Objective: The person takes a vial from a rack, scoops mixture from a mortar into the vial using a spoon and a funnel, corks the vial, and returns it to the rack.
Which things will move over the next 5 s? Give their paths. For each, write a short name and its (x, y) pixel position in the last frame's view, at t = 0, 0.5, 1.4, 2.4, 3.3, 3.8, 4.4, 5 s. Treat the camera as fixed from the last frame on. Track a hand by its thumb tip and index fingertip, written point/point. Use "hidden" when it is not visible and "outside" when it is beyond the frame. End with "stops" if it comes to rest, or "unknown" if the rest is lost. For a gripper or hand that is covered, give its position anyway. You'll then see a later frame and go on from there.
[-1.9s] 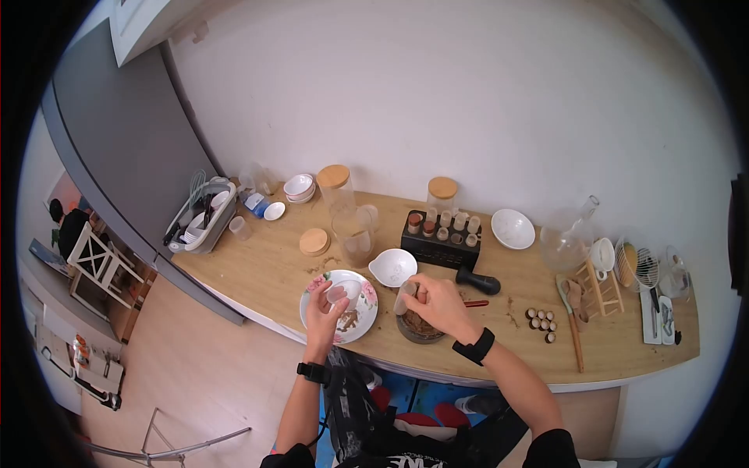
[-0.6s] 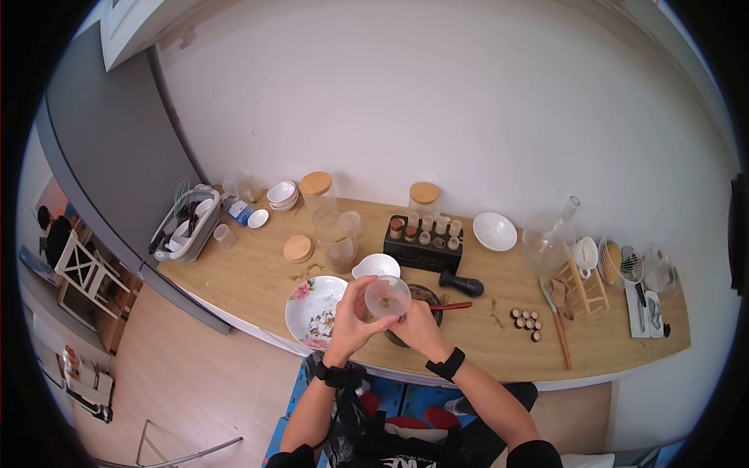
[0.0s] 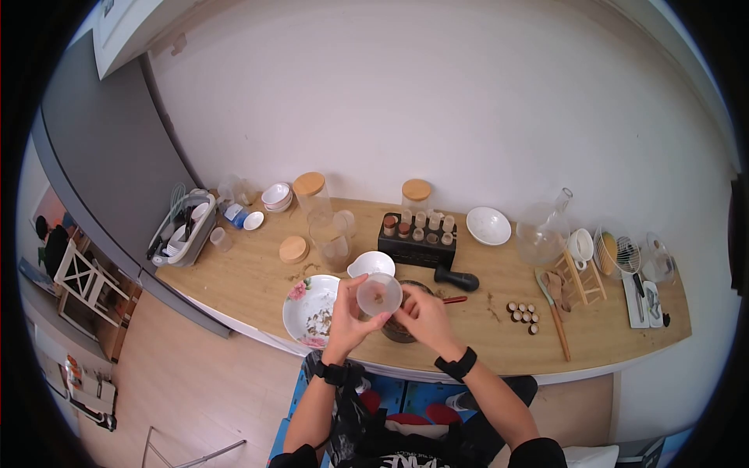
red spoon: (446, 301) (432, 302) (426, 295) (445, 288) (424, 262) (416, 268) (415, 269) (413, 277)
right hand: (392, 314)/(397, 293) (443, 306)/(448, 291) (426, 293)/(428, 291) (452, 273)/(454, 280) (429, 242)/(430, 248) (422, 249)/(427, 254) (421, 255)/(425, 257) (417, 270)/(419, 269)

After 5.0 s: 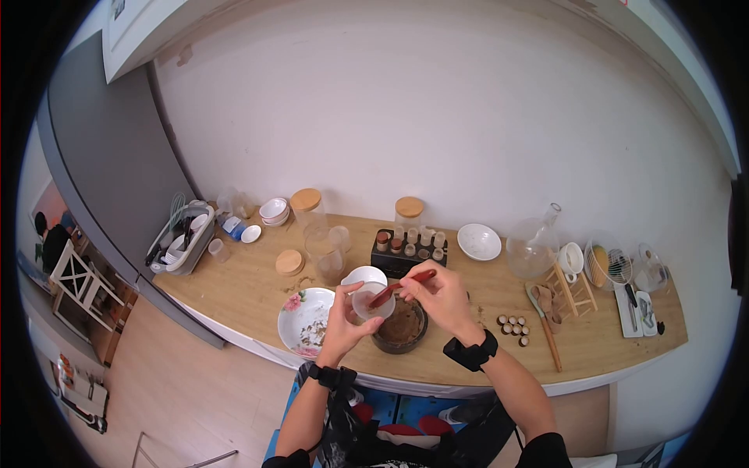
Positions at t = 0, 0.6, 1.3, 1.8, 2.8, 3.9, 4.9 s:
red spoon: (400, 285) (425, 306) (425, 316) (446, 288) (414, 276) (416, 277) (426, 306)
right hand: (406, 281)/(407, 280) (425, 302)/(431, 302) (429, 301)/(431, 309) (457, 271)/(456, 282) (422, 262)/(423, 268) (431, 272)/(429, 270) (427, 298)/(429, 304)

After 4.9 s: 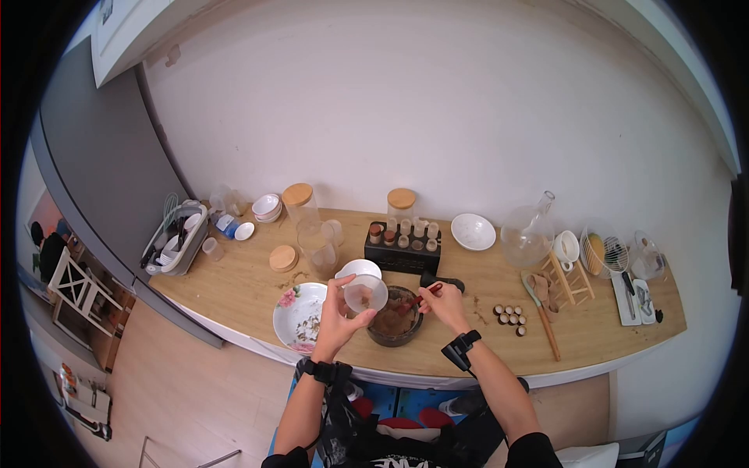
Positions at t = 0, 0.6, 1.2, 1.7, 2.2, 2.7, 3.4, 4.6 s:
red spoon: (420, 297) (440, 270) (408, 265) (403, 267) (397, 273) (399, 273) (413, 308) (416, 310)
right hand: (421, 289)/(423, 295) (450, 256)/(449, 267) (418, 248)/(416, 258) (414, 255)/(412, 259) (403, 269)/(403, 271) (408, 269)/(407, 270) (425, 307)/(423, 306) (363, 321)/(368, 307)

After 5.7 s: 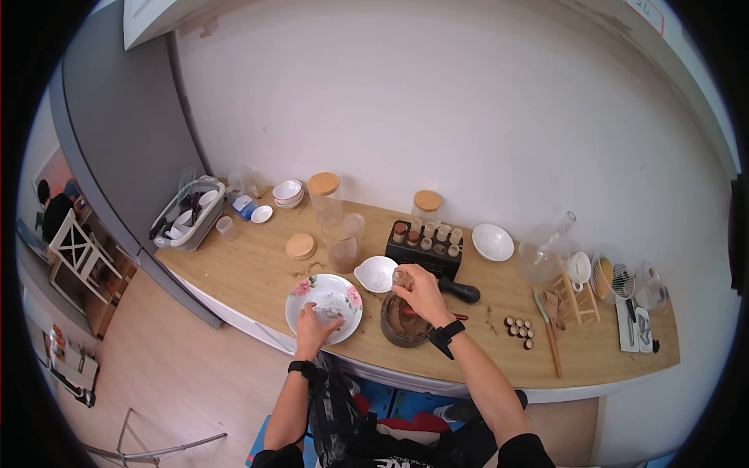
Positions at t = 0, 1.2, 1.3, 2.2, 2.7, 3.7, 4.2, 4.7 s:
clear glass vial: (400, 278) (401, 278) (401, 277) (393, 275) (351, 255) (326, 204) stops
left hand: (341, 323)/(314, 306) (341, 322)/(312, 303) (341, 321)/(312, 303) (378, 280)/(397, 276) (329, 256)/(335, 258) (338, 210)/(326, 201) stops
right hand: (395, 288)/(399, 271) (393, 287)/(398, 269) (393, 287)/(398, 269) (432, 275)/(440, 256) (466, 321)/(464, 321) (457, 326)/(457, 328) stops

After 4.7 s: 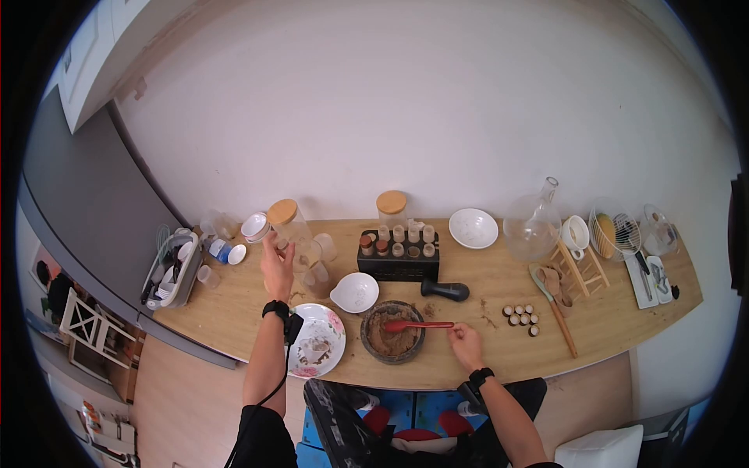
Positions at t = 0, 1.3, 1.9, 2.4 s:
clear glass vial: (282, 242) (278, 253) (363, 278) (417, 232)
left hand: (293, 246)/(280, 238) (260, 256)/(254, 257) (335, 286)/(347, 282) (303, 332)/(307, 330)
right hand: (450, 329)/(450, 333) (487, 300)/(485, 297) (367, 281)/(369, 263) (414, 233)/(422, 223)

